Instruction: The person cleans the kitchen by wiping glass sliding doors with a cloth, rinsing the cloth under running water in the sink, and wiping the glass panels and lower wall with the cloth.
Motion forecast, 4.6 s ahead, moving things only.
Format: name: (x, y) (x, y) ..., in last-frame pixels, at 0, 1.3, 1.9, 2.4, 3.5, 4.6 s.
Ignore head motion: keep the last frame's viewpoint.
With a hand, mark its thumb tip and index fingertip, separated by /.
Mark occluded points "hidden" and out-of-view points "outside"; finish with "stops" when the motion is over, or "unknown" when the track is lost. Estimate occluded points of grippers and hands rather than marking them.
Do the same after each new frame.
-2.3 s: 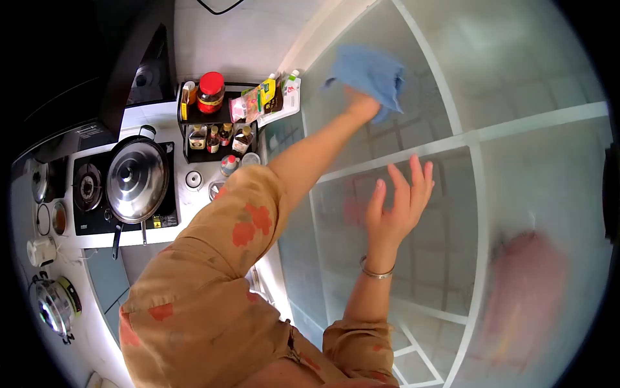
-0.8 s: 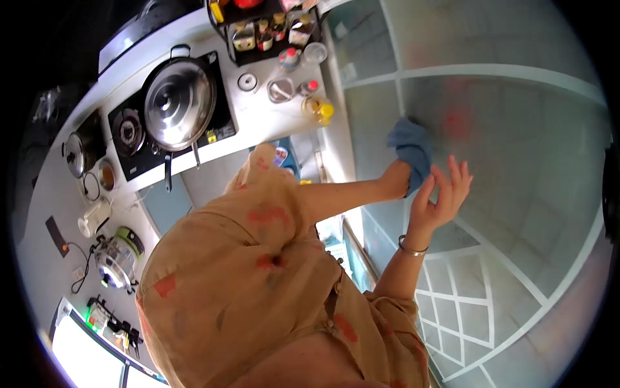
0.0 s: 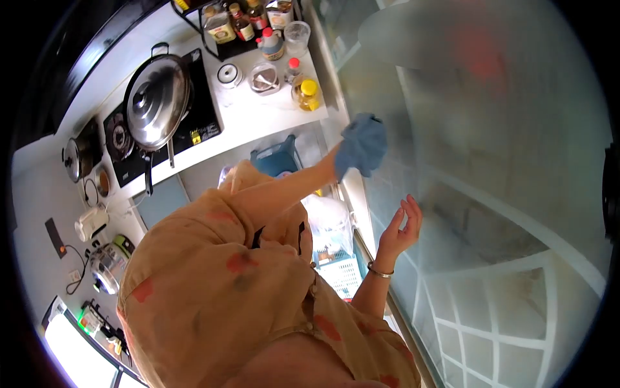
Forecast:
blue cleaning cloth: (361, 145) (210, 181) (226, 197) (230, 217) (219, 209) (193, 191)
blue plastic stool: (276, 158) (276, 158) (276, 158) (276, 177) (258, 241) (258, 241)
left hand: (368, 155)/(378, 147) (224, 193)/(226, 188) (228, 201)/(229, 202) (234, 219)/(234, 221) (219, 215)/(222, 210) (191, 193)/(192, 190)
right hand: (403, 207)/(403, 200) (288, 262)/(296, 263) (288, 204)/(283, 202) (283, 211)/(280, 201) (250, 195)/(255, 190) (262, 228)/(261, 221)

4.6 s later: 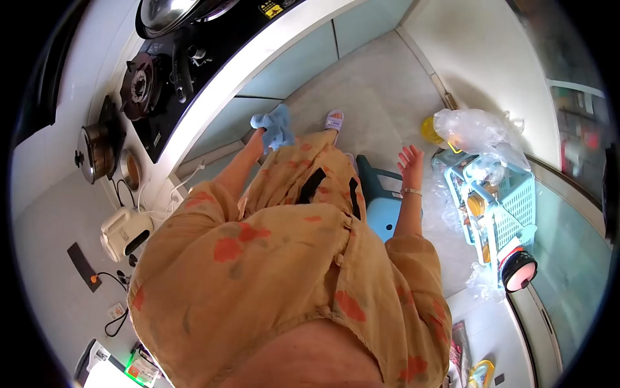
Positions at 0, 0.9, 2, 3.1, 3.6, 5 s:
blue cleaning cloth: (275, 125) (281, 132) (355, 159) (337, 127) (319, 115) (243, 182)
left hand: (273, 127)/(273, 127) (289, 137)/(291, 133) (223, 113)/(233, 99) (224, 113)/(231, 104) (224, 115)/(228, 103) (222, 119)/(224, 102)
right hand: (421, 149)/(409, 143) (380, 130)/(374, 130) (369, 153)/(358, 149) (344, 120)/(335, 122) (323, 113)/(319, 111) (239, 179)/(244, 186)

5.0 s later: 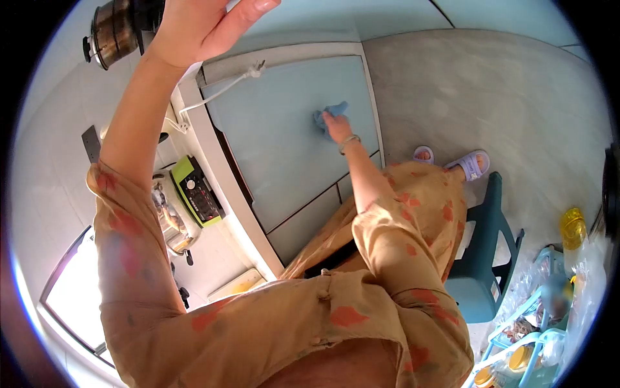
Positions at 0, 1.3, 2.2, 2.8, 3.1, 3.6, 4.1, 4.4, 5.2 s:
blue cleaning cloth: (327, 116) outside (322, 364) (292, 360) (294, 362) (295, 352) (294, 339) (296, 335) (303, 326)
left hand: outside (222, 34)/outside (480, 291)/(491, 276) (407, 370)/(410, 365) outside/(391, 386) (323, 369)/(323, 366) (300, 342)/(298, 341) (296, 335)/(294, 333) (297, 326)/(299, 324)
right hand: (323, 110)/(326, 120) outside (313, 363)/(322, 369) (280, 356)/(289, 361) (282, 358)/(287, 361) (285, 348)/(287, 351) (287, 336)/(289, 338) (288, 332)/(291, 333) (300, 325)/(305, 322)

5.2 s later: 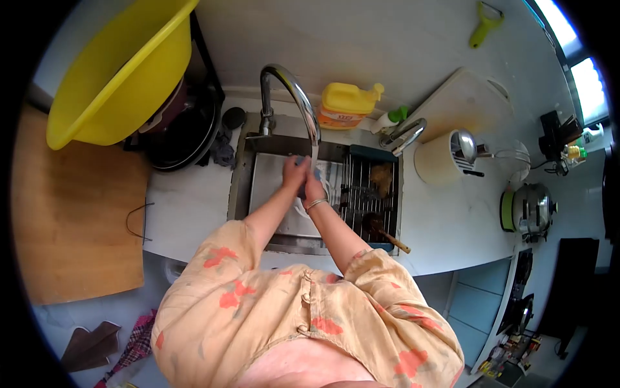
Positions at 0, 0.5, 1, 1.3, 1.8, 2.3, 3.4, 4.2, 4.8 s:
blue cleaning cloth: (307, 173) (316, 173) (305, 170) (308, 178) (303, 179) (303, 181) hidden (303, 184) (299, 210)
left hand: (306, 155)/(302, 155) (315, 174)/(311, 165) (292, 155)/(300, 160) (307, 165)/(307, 171) (258, 143)/(259, 142) (292, 163)/(299, 170) (307, 171)/(301, 153) (295, 174)/(308, 176) (289, 184)/(300, 189)
right hand: (309, 166)/(302, 168) (314, 165)/(307, 165) (315, 165)/(301, 169) (316, 163)/(314, 171) (309, 169)/(307, 167) (311, 164)/(306, 170) (314, 175)/(305, 170) (301, 171)/(298, 171) (302, 185)/(292, 202)

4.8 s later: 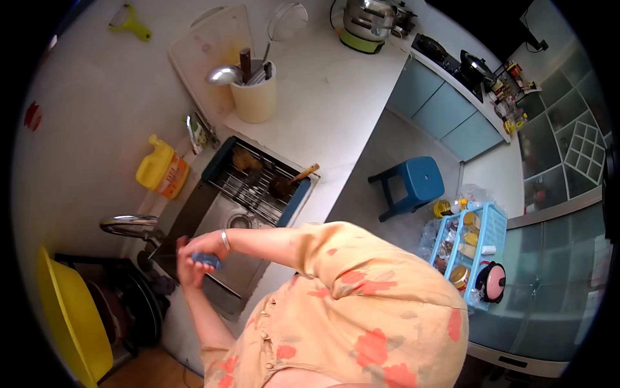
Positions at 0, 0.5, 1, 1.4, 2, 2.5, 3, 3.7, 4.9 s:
blue cleaning cloth: (204, 259) (253, 236) (419, 149) (460, 130) (464, 81) (493, 101) (538, 136) (564, 121) (529, 105)
left hand: (185, 255)/(191, 249) (226, 248)/(221, 246) (412, 145)/(411, 147) (456, 120)/(454, 119) (456, 85)/(457, 90) (495, 102)/(495, 102) (515, 123)/(519, 126) (543, 106)/(546, 105) (528, 99)/(526, 100)
right hand: (181, 250)/(189, 264) (254, 246)/(247, 235) (424, 144)/(421, 138) (467, 127)/(471, 130) (470, 77)/(475, 75) (494, 98)/(492, 97) (539, 133)/(540, 134) (565, 119)/(568, 114) (528, 101)/(528, 98)

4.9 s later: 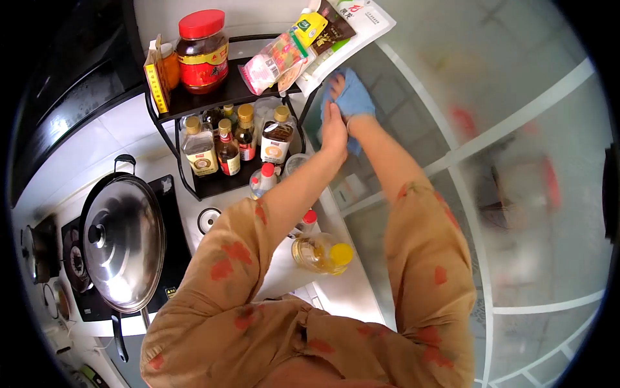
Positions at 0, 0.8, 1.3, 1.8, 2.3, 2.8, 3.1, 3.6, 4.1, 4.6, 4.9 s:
blue cleaning cloth: (351, 102) (326, 117) (335, 175) (339, 179) (349, 190) (365, 198) (359, 240) (436, 236) (418, 254) (445, 275) (363, 249)
left hand: (332, 99)/(331, 96) (306, 109)/(312, 106) (313, 106)/(319, 102) (324, 107)/(331, 104) (327, 101)/(337, 99) (340, 115)/(355, 111) (353, 124)/(367, 118) (413, 226)/(420, 205) (436, 235)/(427, 207) (468, 283)/(477, 255) (371, 230)/(355, 219)
right hand: (338, 90)/(334, 74) (313, 108)/(307, 103) (318, 143)/(309, 137) (333, 147)/(326, 140) (336, 166)/(330, 160) (343, 201)/(344, 174) (341, 240)/(340, 223) (413, 217)/(420, 193) (436, 254)/(435, 238) (441, 356)/(438, 354) (418, 351)/(414, 349)

